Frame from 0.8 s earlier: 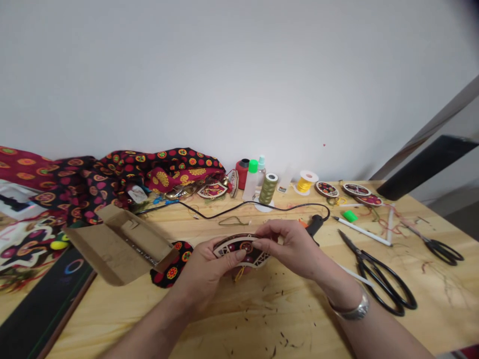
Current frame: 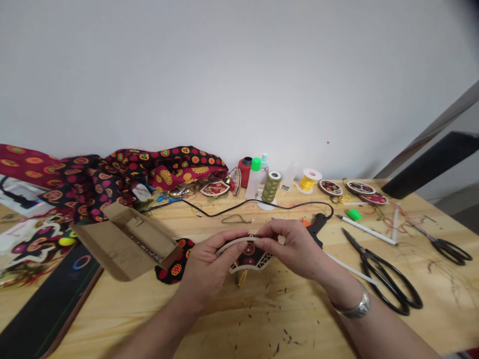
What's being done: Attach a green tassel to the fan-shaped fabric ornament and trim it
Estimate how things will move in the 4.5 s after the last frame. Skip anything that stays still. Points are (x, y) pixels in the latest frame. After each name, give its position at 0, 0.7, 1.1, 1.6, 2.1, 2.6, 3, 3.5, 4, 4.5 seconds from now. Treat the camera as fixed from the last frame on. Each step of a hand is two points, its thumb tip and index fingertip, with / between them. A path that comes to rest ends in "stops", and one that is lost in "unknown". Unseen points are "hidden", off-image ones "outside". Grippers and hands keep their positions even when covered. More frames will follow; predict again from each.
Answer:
fan-shaped wood and fabric ornament: (248, 253) (243, 251) (239, 252) (238, 252) (238, 252) (240, 279) (235, 298) (239, 305) (232, 254) (235, 254)
left hand: (249, 242)/(250, 232) (252, 245)/(251, 231) (247, 242)/(244, 234) (247, 242)/(245, 238) (247, 242)/(246, 236) (243, 237)/(270, 260) (255, 260)/(272, 283) (259, 270)/(257, 276) (244, 237)/(231, 236) (244, 239)/(232, 234)
right hand: (256, 241)/(254, 246) (252, 241)/(252, 245) (247, 242)/(247, 246) (248, 243)/(248, 248) (248, 243)/(248, 248) (259, 257)/(259, 255) (257, 274)/(253, 271) (260, 273)/(251, 268) (246, 247)/(245, 252) (245, 251)/(248, 256)

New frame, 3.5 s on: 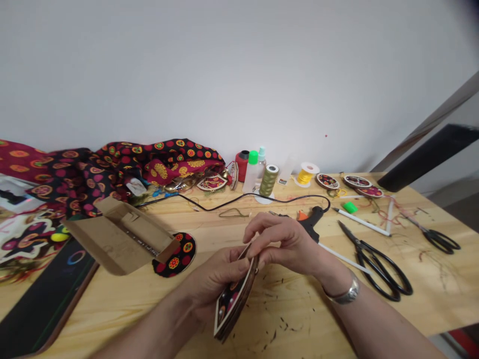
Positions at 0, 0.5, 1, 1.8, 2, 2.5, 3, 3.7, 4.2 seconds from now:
fan-shaped wood and fabric ornament: (236, 295) (229, 246) (231, 247) (235, 251) (236, 252) (243, 264) (240, 260) (244, 263) (241, 258)
short olive-green thread bundle: (233, 209) (233, 209) (233, 209) (233, 209) (233, 209) (233, 209) (230, 204) (252, 242) (255, 232)
left hand: (256, 261)/(253, 268) (240, 230)/(227, 229) (241, 232)/(229, 227) (245, 235)/(242, 238) (245, 235)/(243, 237) (255, 248)/(251, 255) (252, 244)/(248, 250) (259, 259)/(260, 250) (252, 249)/(252, 245)
right hand: (257, 264)/(248, 260) (242, 240)/(242, 244) (242, 243)/(244, 249) (247, 245)/(250, 252) (248, 245)/(250, 252) (252, 214)/(249, 219) (244, 210)/(243, 216) (267, 244)/(263, 249) (349, 233)/(347, 239)

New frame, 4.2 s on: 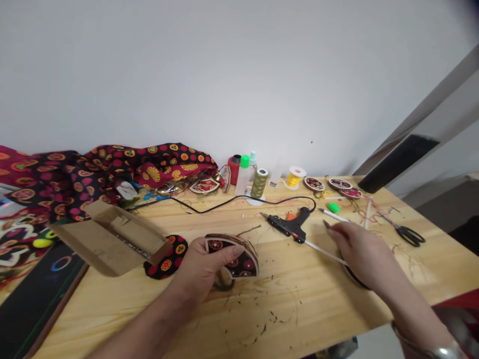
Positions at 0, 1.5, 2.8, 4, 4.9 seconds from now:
large black scissors: (349, 255) (279, 259) (280, 256) (368, 257) (363, 251)
left hand: (243, 246)/(244, 243) (233, 241)/(236, 239) (235, 241)/(236, 240) (235, 239)/(233, 238) (242, 243)/(242, 243)
right hand: (332, 230)/(330, 236) (269, 274)/(270, 257) (267, 261)/(275, 268) (363, 253)/(371, 269) (254, 234)/(244, 228)

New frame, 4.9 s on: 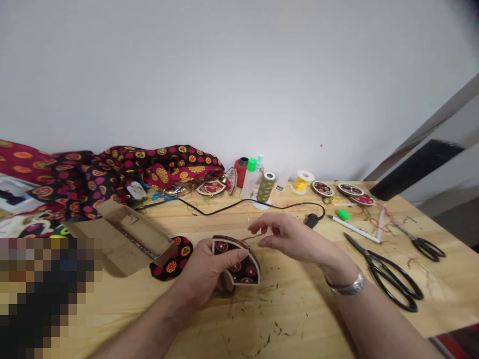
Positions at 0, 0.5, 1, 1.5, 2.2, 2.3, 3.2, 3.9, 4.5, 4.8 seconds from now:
short olive-green thread bundle: (251, 237) (250, 245) (248, 212) (245, 215) (245, 221) (245, 225) (238, 230) (237, 225) (244, 220) (246, 235)
left hand: (248, 249)/(248, 248) (251, 256)/(251, 255) (243, 240)/(244, 231) (243, 238)/(240, 236) (244, 241)/(238, 218) (245, 243)/(240, 219) (249, 249)/(247, 243) (247, 245)/(244, 239) (248, 247)/(247, 235) (253, 254)/(254, 249)
right hand: (261, 240)/(250, 233) (259, 242)/(254, 251) (259, 223)/(261, 223) (246, 230)/(252, 229) (255, 229)/(256, 230) (251, 234)/(253, 234) (246, 239)/(244, 236) (246, 238)/(247, 240) (251, 229)/(252, 236) (262, 235)/(257, 243)

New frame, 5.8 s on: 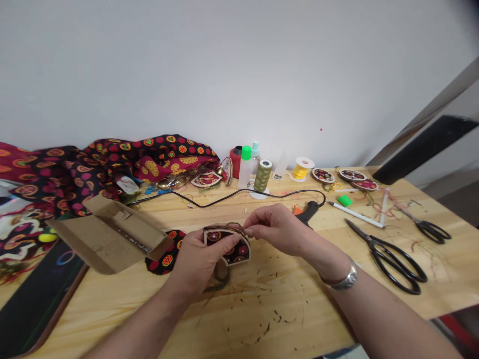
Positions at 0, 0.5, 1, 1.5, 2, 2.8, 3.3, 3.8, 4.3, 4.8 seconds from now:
black hot glue gun: (306, 215) (306, 215) (306, 215) (306, 215) (306, 215) (306, 215) (296, 223) (303, 197) (303, 200) (284, 221)
left hand: (240, 233)/(239, 228) (241, 236)/(239, 234) (240, 236)/(238, 232) (240, 234)/(238, 217) (241, 235)/(238, 229) (239, 237)/(236, 229) (236, 229)/(234, 224) stops
right hand: (247, 231)/(244, 235) (244, 230)/(240, 234) (243, 229)/(241, 233) (242, 229)/(242, 235) (242, 231)/(244, 237) (293, 201)/(293, 211) (304, 214)/(286, 214) (300, 214)/(290, 196) (296, 222)/(285, 207) (272, 235)/(271, 232)

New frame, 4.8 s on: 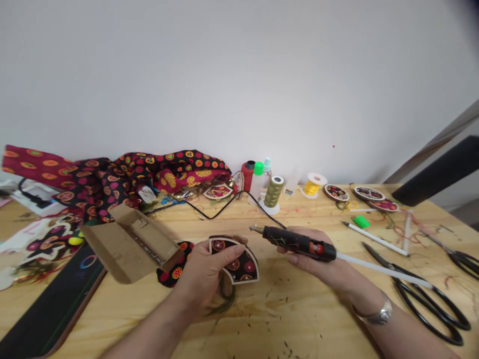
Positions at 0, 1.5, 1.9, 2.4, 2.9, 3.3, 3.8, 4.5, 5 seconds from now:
black hot glue gun: (299, 244) (297, 256) (298, 260) (299, 261) stops
right hand: (285, 255)/(283, 252) (283, 269)/(302, 271) (283, 271)/(298, 273) (285, 271)/(300, 274) stops

